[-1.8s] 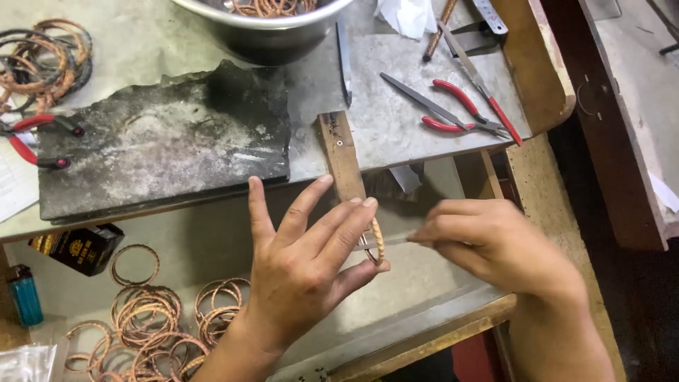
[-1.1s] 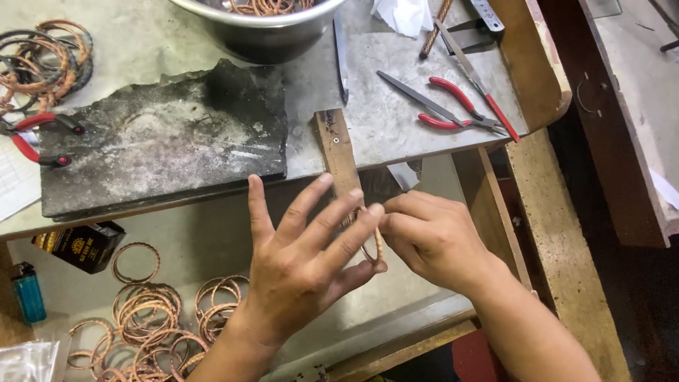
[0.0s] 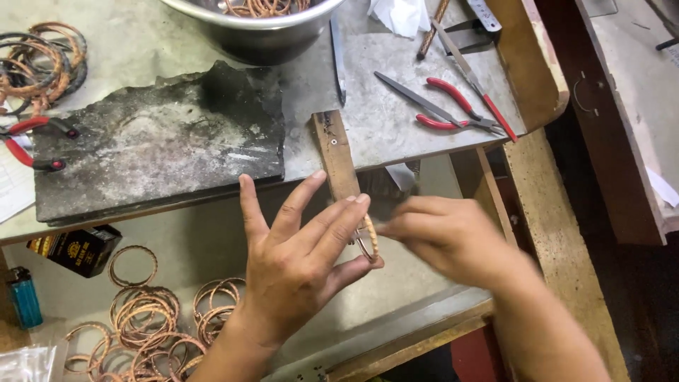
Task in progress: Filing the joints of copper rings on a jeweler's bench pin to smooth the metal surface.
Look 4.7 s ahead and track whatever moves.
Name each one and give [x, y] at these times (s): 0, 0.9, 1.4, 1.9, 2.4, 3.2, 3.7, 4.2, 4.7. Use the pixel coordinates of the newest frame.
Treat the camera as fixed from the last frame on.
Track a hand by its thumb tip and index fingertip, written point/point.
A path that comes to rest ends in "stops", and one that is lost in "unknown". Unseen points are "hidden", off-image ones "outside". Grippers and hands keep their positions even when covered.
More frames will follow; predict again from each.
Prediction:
thin needle file: [377, 231] [374, 227] [380, 229] [386, 230] [383, 235] [372, 225] [368, 222] [366, 219] [370, 223]
right hand: [394, 238]/[382, 231] [389, 231]/[381, 227] [382, 220]/[383, 226] [404, 231]/[387, 226] [414, 237]/[400, 232] [391, 225]/[381, 218] [379, 217]/[375, 216] [380, 220]/[375, 214] [386, 222]/[379, 215]

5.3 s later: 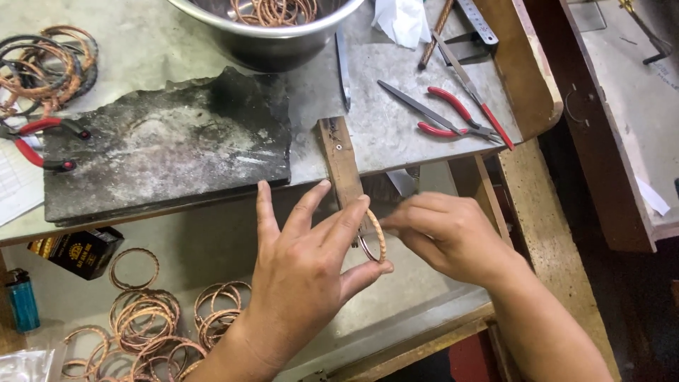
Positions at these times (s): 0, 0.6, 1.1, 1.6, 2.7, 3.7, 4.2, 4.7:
thin needle file: [375, 230] [375, 230] [373, 226] [387, 235] [415, 244] [395, 238] stops
left hand: [391, 270]/[365, 203] [388, 271]/[366, 205] [385, 271]/[366, 204] [389, 274]/[364, 204] [388, 262]/[381, 220] [391, 258]/[376, 212] stops
right hand: [395, 230]/[382, 224] [395, 229]/[383, 226] [393, 226]/[383, 221] [411, 238]/[399, 231] [446, 259]/[438, 248] [419, 248]/[410, 240] [382, 229]/[380, 227] [425, 248]/[417, 242]

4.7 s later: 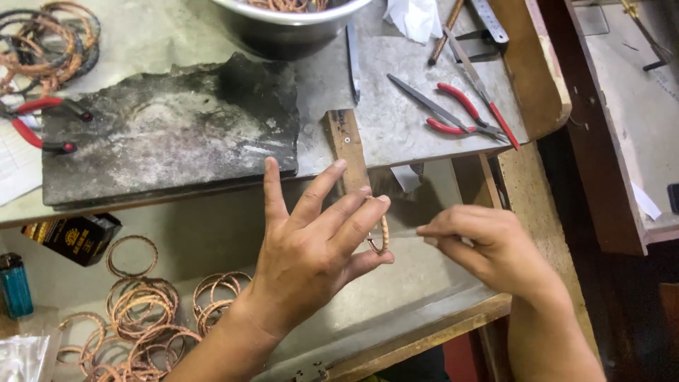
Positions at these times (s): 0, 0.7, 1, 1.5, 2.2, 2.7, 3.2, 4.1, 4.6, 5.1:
thin needle file: [403, 235] [394, 230] [396, 235] hidden hidden [422, 239] [417, 242] [407, 248] [408, 243] hidden
left hand: [398, 258]/[384, 205] [396, 257]/[384, 202] [399, 264]/[383, 202] [399, 257]/[382, 196] [399, 264]/[384, 207] [402, 267]/[394, 214] [396, 250]/[393, 218] [401, 264]/[392, 212] [393, 237]/[394, 220] [391, 239]/[394, 216]
right hand: [430, 244]/[422, 238] [415, 234]/[408, 229] [418, 241]/[411, 236] [390, 219]/[385, 220] [390, 225]/[388, 225] [453, 258]/[446, 246] [401, 234]/[396, 235] [424, 255]/[413, 247] [430, 253]/[419, 245] [399, 221]/[398, 236]

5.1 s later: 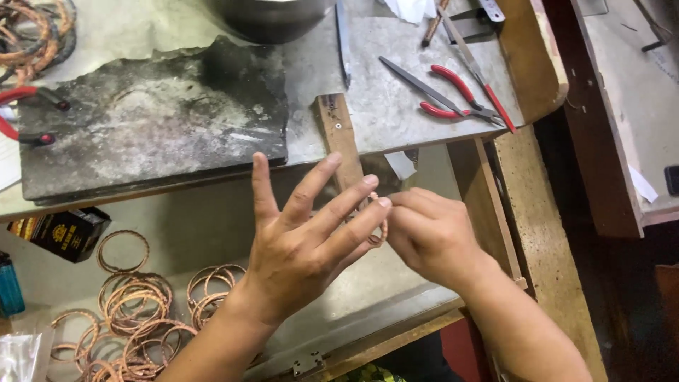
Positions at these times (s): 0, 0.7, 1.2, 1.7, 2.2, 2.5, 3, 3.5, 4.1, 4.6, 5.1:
twisted copper ring: [376, 220] [371, 216] [372, 216] [378, 218] [374, 217] [373, 219] [413, 262] [428, 278] [447, 306] [439, 297] [457, 310]
thin needle file: hidden hidden [390, 225] [391, 221] [369, 211] [354, 204] [471, 231] [521, 256] [523, 242] [484, 234] [462, 229]
left hand: [385, 228]/[387, 204] [385, 230]/[380, 195] [378, 231]/[383, 194] [388, 226]/[392, 201] [385, 236]/[382, 197] [386, 235]/[381, 196] [403, 289]/[428, 283] [395, 305]/[394, 262] [426, 336]/[434, 315] [461, 355]/[439, 327] [484, 378]/[450, 301]
right hand: [393, 210]/[392, 225] [390, 207]/[382, 212] [400, 239]/[393, 229] [409, 226]/[398, 221] [390, 216]/[385, 220] [385, 206]/[384, 213] [441, 303]/[440, 271] [453, 314]/[456, 303] [466, 294]/[446, 271] [444, 284]/[415, 272] [440, 281]/[416, 289]

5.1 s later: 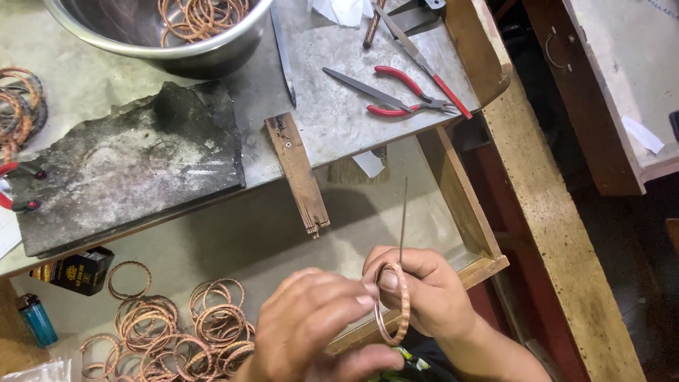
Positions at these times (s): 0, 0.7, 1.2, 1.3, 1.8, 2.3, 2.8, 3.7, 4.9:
twisted copper ring: [392, 303] [354, 283] [322, 219] [322, 218] stops
thin needle file: [403, 225] [397, 225] [393, 233] [384, 239] [357, 221] [348, 220] [338, 220] [328, 217] [330, 220]
left hand: [404, 364]/[366, 300] [388, 330]/[317, 230] [329, 240]/[321, 199] [332, 240]/[322, 198] [332, 231]/[323, 195] [333, 235]/[317, 191] [335, 238]/[311, 189] [334, 242]/[302, 188] [335, 244]/[301, 187]
right hand: [384, 276]/[367, 286] [392, 264]/[368, 260] [419, 250]/[415, 237] [411, 251]/[405, 242] [385, 218]/[369, 219] [348, 213]/[344, 217] [363, 217]/[348, 216] [351, 209]/[336, 209] [353, 216]/[340, 217]

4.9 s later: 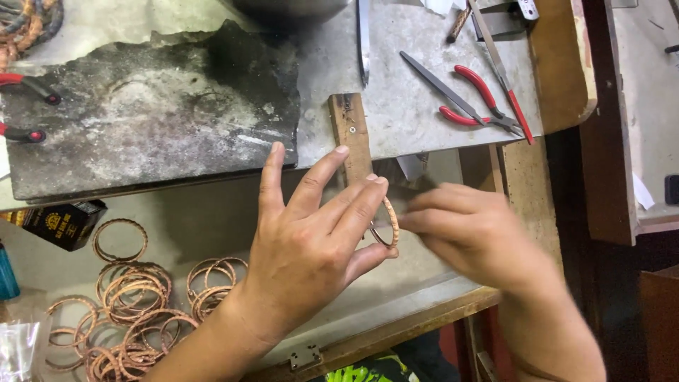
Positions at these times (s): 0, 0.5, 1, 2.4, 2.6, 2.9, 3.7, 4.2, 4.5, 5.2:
twisted copper ring: [384, 223] [384, 226] [384, 229] [430, 295] [417, 283] [392, 283] [366, 284] [383, 321] [391, 326] [383, 319]
thin needle file: [388, 224] [383, 219] [390, 231] [454, 237] [443, 250] [419, 277] [354, 281] [382, 300] [371, 312] [382, 313]
left hand: [392, 252]/[382, 186] [392, 251]/[383, 187] [389, 256]/[385, 192] [430, 329]/[422, 301] [430, 322]/[425, 299] [415, 316]/[408, 296] [372, 309]/[377, 289] [372, 317]/[380, 305] [372, 320]/[377, 314] [374, 320]/[372, 314]
right hand: [415, 225]/[402, 223] [391, 215]/[390, 217] [425, 231]/[409, 228] [437, 275]/[436, 255] [429, 296]/[421, 286] [412, 298]/[405, 300] [386, 288]/[382, 284] [395, 295]/[386, 287] [391, 299]/[384, 292] [395, 298]/[391, 288]

